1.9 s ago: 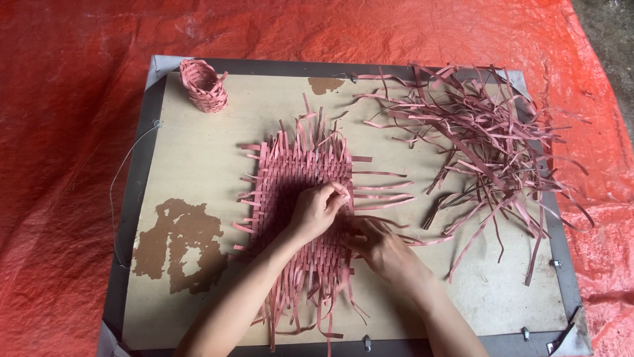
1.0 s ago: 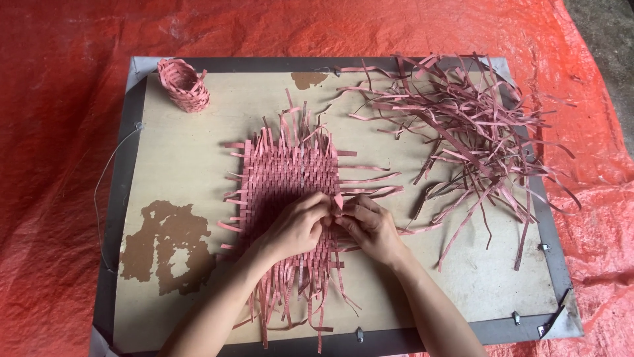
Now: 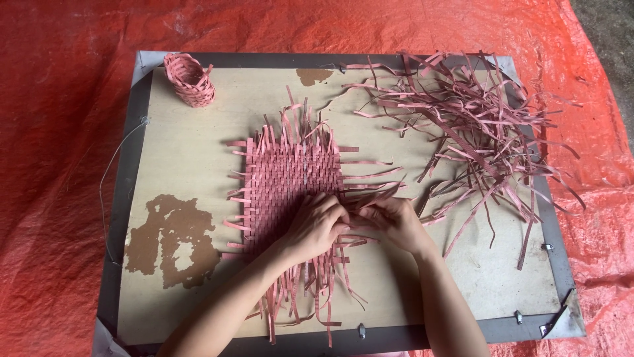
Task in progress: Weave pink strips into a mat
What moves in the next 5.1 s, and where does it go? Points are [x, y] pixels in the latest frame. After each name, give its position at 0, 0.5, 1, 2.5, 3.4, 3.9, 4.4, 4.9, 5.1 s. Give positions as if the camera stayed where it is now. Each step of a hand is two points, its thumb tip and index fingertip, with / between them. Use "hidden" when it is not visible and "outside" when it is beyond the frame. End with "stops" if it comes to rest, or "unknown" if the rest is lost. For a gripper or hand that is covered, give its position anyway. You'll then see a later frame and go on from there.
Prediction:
pink weaving strip: [365, 204] [360, 213] [340, 211] [348, 224] [344, 216] [355, 216] [339, 250] [335, 254] [335, 254]
left hand: [343, 228]/[342, 223] [337, 213]/[341, 213] [317, 213]/[326, 223] [333, 232]/[339, 229] [322, 227]/[330, 231] [326, 237]/[339, 235] [331, 236]/[351, 225] stops
right hand: [360, 211]/[356, 213] [365, 209]/[360, 211] [339, 229]/[339, 225] [349, 235]/[350, 228] [331, 241]/[325, 221] [349, 244]/[353, 228] [339, 271]/[341, 264] [341, 274]/[337, 265] [346, 277]/[336, 267]

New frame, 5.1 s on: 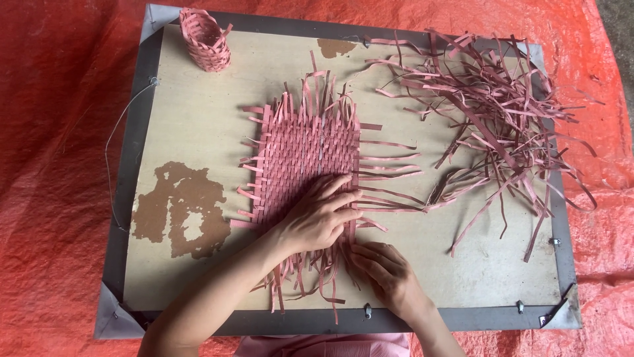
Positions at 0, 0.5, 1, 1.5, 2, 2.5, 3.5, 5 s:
pink weaving strip: [351, 242] [355, 243] [358, 245] [355, 244] [356, 230] stops
left hand: [343, 221]/[362, 213] [345, 221]/[362, 213] [347, 221]/[363, 213] [347, 222]/[363, 213] [349, 240]/[361, 214] [351, 231]/[359, 214] [345, 261]/[361, 254] [306, 240]/[307, 225]
right hand: [360, 266]/[351, 255] [371, 265]/[361, 253] [378, 261]/[365, 257] [353, 268]/[351, 261] [364, 250]/[358, 236] [354, 244]/[356, 234] [360, 237]/[357, 236] [354, 243]/[360, 243]

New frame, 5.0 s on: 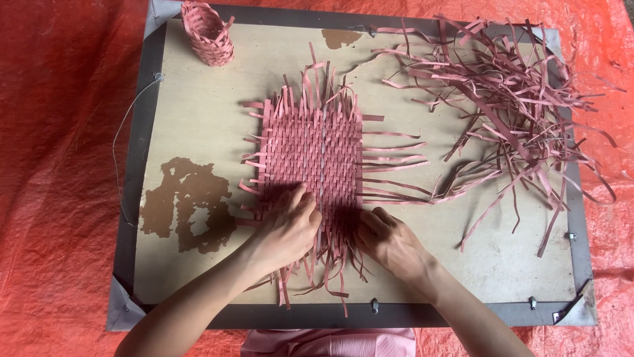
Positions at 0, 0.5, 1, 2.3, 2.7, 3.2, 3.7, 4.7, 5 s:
left hand: [307, 234]/[308, 219] [305, 237]/[312, 224] [336, 239]/[351, 232] [341, 237]/[349, 227] [346, 238]/[349, 232] [342, 232]/[350, 227] [339, 236]/[347, 229] [347, 236]/[347, 229] [348, 235]/[348, 227]
right hand: [354, 236]/[360, 237] [359, 236]/[360, 232] [355, 226]/[359, 226] [362, 242]/[356, 227] [354, 241]/[353, 223] [362, 236]/[358, 223] [355, 227]/[361, 228] [350, 225]/[359, 227] [352, 221]/[360, 226]

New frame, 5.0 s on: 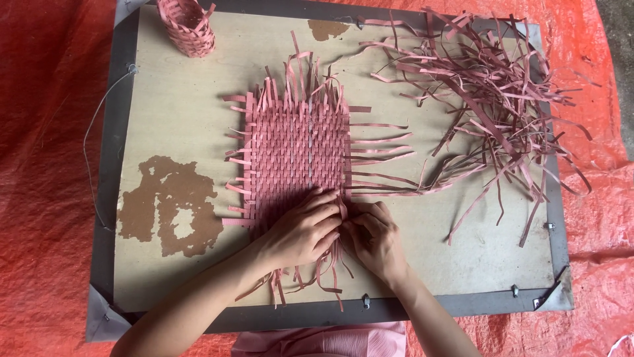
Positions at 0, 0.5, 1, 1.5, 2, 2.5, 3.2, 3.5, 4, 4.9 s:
pink weaving strip: [344, 210] [343, 206] [346, 204] [346, 201] [345, 206] [347, 206] [352, 200] [347, 200] stops
right hand: [343, 220]/[351, 225] [343, 216]/[351, 210] [348, 213]/[348, 210] [350, 216]/[353, 195] [348, 216]/[342, 211] [350, 215]/[349, 211] [365, 207]/[359, 201] [353, 206]/[354, 199] [351, 209]/[348, 202] [351, 198]/[343, 196]

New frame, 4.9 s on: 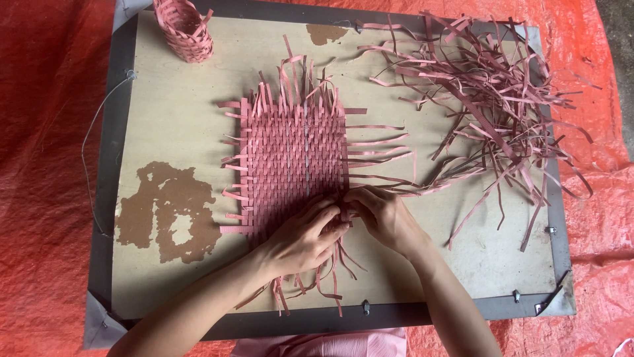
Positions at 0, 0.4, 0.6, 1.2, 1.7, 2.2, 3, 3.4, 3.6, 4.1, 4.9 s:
pink weaving strip: [345, 205] [345, 204] [345, 204] [346, 191] [341, 187] [352, 207] [348, 207] stops
right hand: [351, 201]/[343, 199] [358, 206]/[353, 206] [361, 208]/[355, 208] [348, 187]/[352, 186] [337, 176]/[342, 177] [367, 207]/[365, 207] [353, 219]/[351, 213] [355, 212]/[349, 208] [347, 226]/[350, 216] [346, 229]/[348, 212] [349, 220]/[347, 211]

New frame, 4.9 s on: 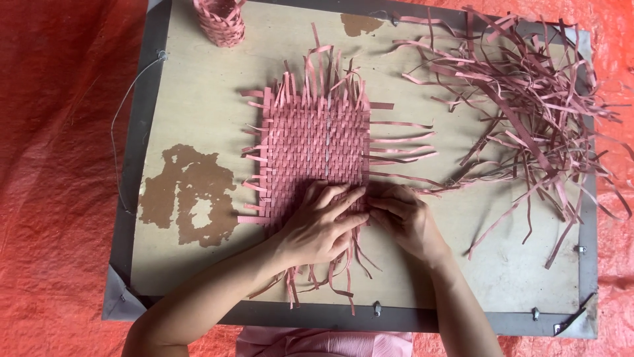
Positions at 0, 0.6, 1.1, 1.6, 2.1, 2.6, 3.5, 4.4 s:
right hand: [369, 212]/[367, 203] [374, 219]/[371, 216] [368, 222]/[370, 217] [368, 219]/[369, 215] [365, 219]/[369, 215] [359, 218]/[370, 215] [369, 215]/[367, 200] [367, 219]/[367, 208]

